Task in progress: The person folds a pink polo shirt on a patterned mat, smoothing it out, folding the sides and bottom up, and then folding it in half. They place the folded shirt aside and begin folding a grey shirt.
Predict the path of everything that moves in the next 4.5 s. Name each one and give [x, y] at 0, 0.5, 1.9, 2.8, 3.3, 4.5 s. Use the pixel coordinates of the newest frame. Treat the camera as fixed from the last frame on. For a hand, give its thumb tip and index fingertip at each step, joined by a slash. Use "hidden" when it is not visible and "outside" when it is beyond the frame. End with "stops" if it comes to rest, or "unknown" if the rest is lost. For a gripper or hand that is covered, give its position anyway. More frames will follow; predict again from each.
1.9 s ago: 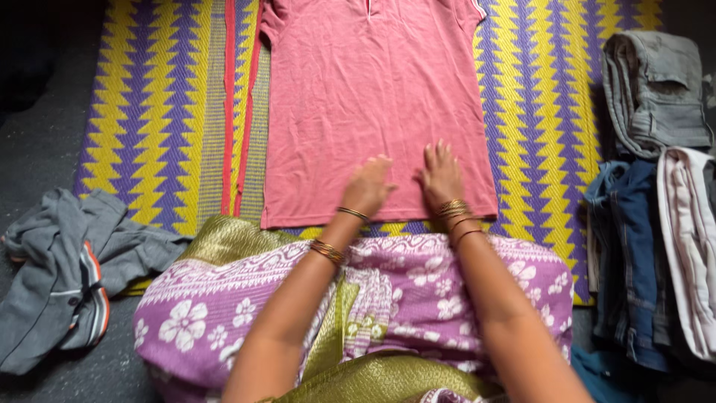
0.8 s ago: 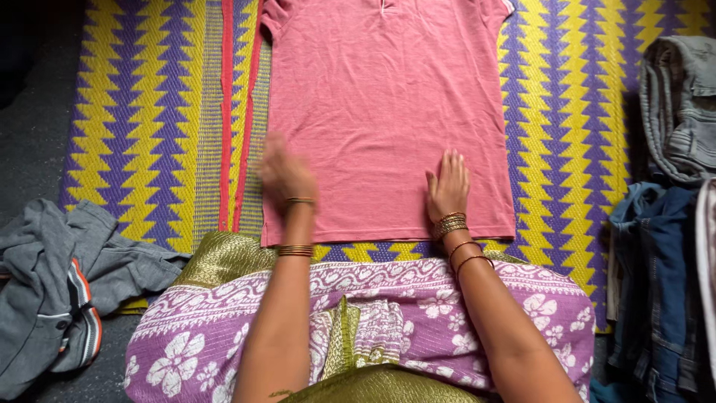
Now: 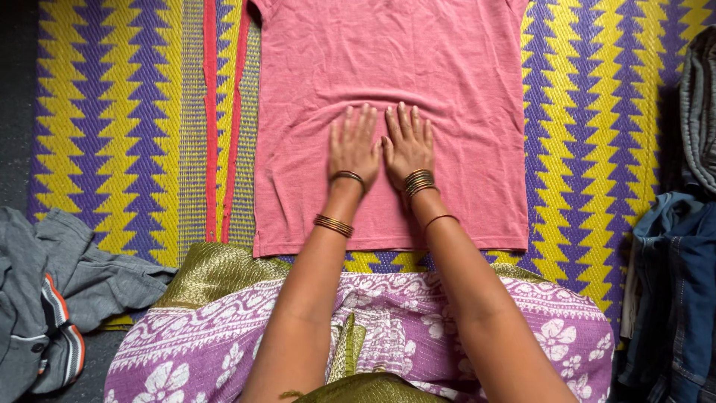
pink polo shirt: [389, 95] [389, 95] [389, 95] [389, 95] [389, 95] [464, 126]
left hand: [376, 138]/[367, 107] [307, 108]/[280, 77] [372, 36]/[359, 6] [297, 120]/[266, 94] [332, 179]/[311, 151] [419, 206]/[411, 193]
right hand: [386, 138]/[393, 108] [476, 111]/[504, 90] [435, 35]/[446, 14] [514, 133]/[547, 116] [447, 175]/[468, 155] [474, 177]/[487, 165]

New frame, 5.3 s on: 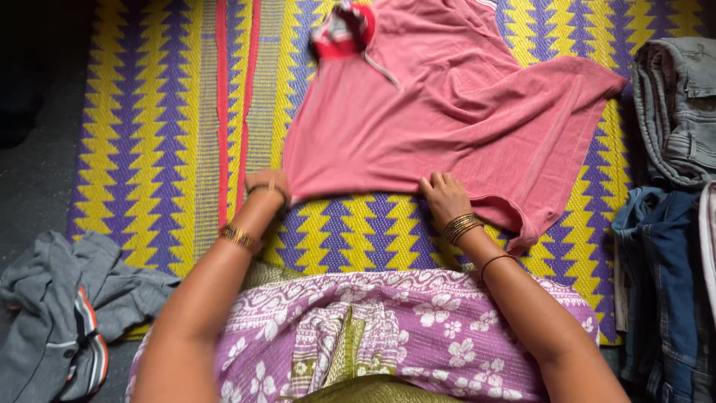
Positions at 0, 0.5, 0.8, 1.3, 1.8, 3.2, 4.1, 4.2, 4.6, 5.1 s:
pink polo shirt: [447, 118] [448, 138] [449, 132] [442, 142] [444, 148] stops
left hand: [285, 207]/[277, 188] [332, 156]/[326, 152] [314, 143]/[298, 113] [308, 169]/[297, 169] [329, 222]/[329, 217] [349, 176]/[333, 169] [350, 170]/[339, 166] [350, 170]/[338, 167] [352, 169]/[335, 168] [352, 175]/[337, 175]
right hand: [432, 198]/[424, 181] [412, 177]/[421, 158] [412, 172]/[429, 143] [396, 194]/[404, 163] [410, 236]/[411, 235] [361, 163]/[361, 162] [360, 168]/[358, 169] stops

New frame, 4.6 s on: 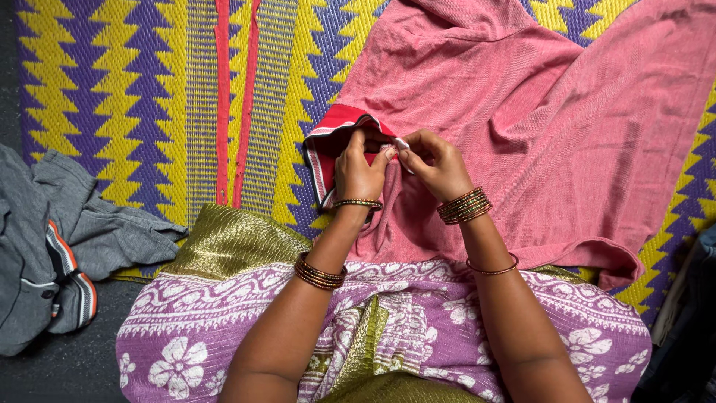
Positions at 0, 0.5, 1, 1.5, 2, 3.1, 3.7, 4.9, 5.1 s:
left hand: [391, 149]/[368, 141] [390, 155]/[370, 149] [385, 155]/[385, 149] [393, 153]/[379, 149] [379, 143]/[374, 148] [389, 152]/[372, 157] [354, 145]/[351, 121] [367, 138]/[359, 133] [351, 127]/[359, 126]
right hand: [403, 153]/[402, 146] [399, 161]/[401, 155] [395, 161]/[404, 154] [394, 160]/[401, 152] [385, 156]/[396, 142] [394, 145]/[394, 136] [402, 147]/[403, 136] [448, 124]/[454, 101] [447, 115]/[464, 92]

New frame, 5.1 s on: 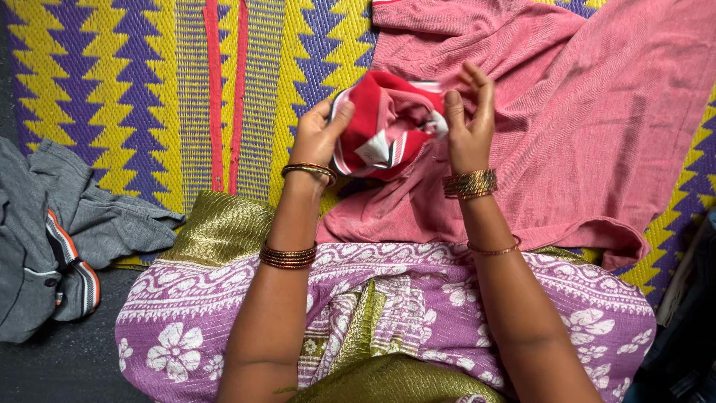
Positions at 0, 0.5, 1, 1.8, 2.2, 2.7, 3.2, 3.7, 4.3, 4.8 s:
pink polo shirt: [524, 121] [519, 119] [517, 118] [518, 118] [518, 120] [515, 125] [511, 128] [518, 132] [472, 148] [485, 144]
left hand: [348, 106]/[357, 104] [324, 99]/[323, 94] [359, 111]/[338, 91] [338, 110]/[347, 104] [326, 103]/[334, 95] [342, 103]/[345, 88] [346, 110]/[361, 105] [362, 118]/[344, 108] [274, 100]/[261, 85] [305, 56]/[282, 43]
right hand: [449, 88]/[466, 63] [395, 142]/[400, 133] [423, 118]/[432, 105] [420, 138]/[421, 126] [421, 127]/[427, 121] [380, 159]/[390, 131] [384, 162]/[381, 142] [365, 181]/[348, 163] [499, 82]/[497, 73] [488, 98]/[483, 74]

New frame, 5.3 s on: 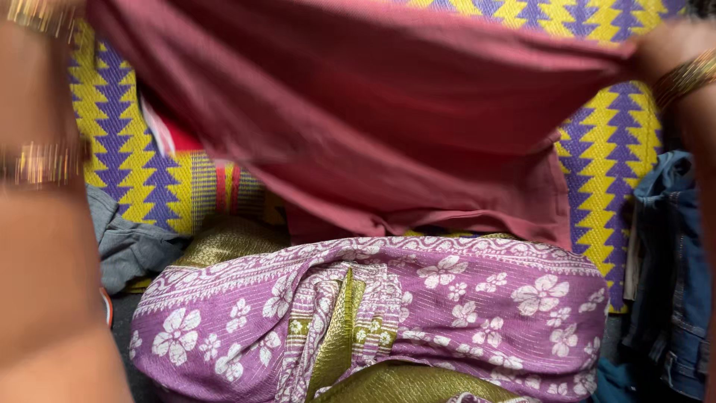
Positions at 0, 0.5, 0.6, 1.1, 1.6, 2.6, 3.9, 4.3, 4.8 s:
pink polo shirt: [375, 106] [381, 90] [383, 86] [391, 67] [406, 86] [406, 92] [412, 83] [423, 89] [423, 89]
right hand: [633, 38]/[640, 21] [682, 18]/[685, 9] [682, 22]/[683, 17] [566, 138]/[567, 143] [567, 180]/[565, 181] [478, 199]/[478, 195] [470, 160]/[471, 146] [413, 133]/[432, 105] [407, 127]/[431, 103]

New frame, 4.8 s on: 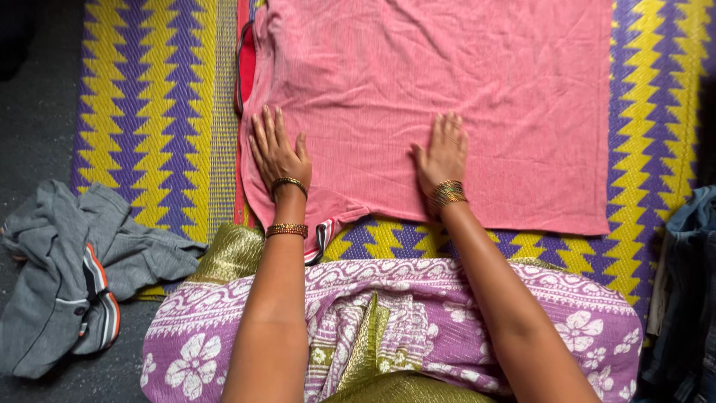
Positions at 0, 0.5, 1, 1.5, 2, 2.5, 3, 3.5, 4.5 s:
pink polo shirt: [425, 101] [425, 101] [425, 101] [425, 101] [425, 101] [425, 101] [411, 98] [413, 130] [412, 145]
left hand: [302, 134]/[274, 108] [283, 132]/[265, 113] [281, 130]/[263, 112] [454, 158]/[439, 117] [317, 131]/[286, 104] [275, 152]/[254, 123] [251, 182]/[216, 178] [245, 213]/[233, 208] [217, 78]/[208, 88]
right hand: [409, 143]/[436, 115] [375, 145]/[396, 109] [551, 134]/[578, 117] [555, 135]/[576, 115] [556, 138]/[577, 119] [543, 154]/[579, 125] [548, 204]/[597, 197] [559, 228]/[571, 216] [494, 199]/[521, 160]

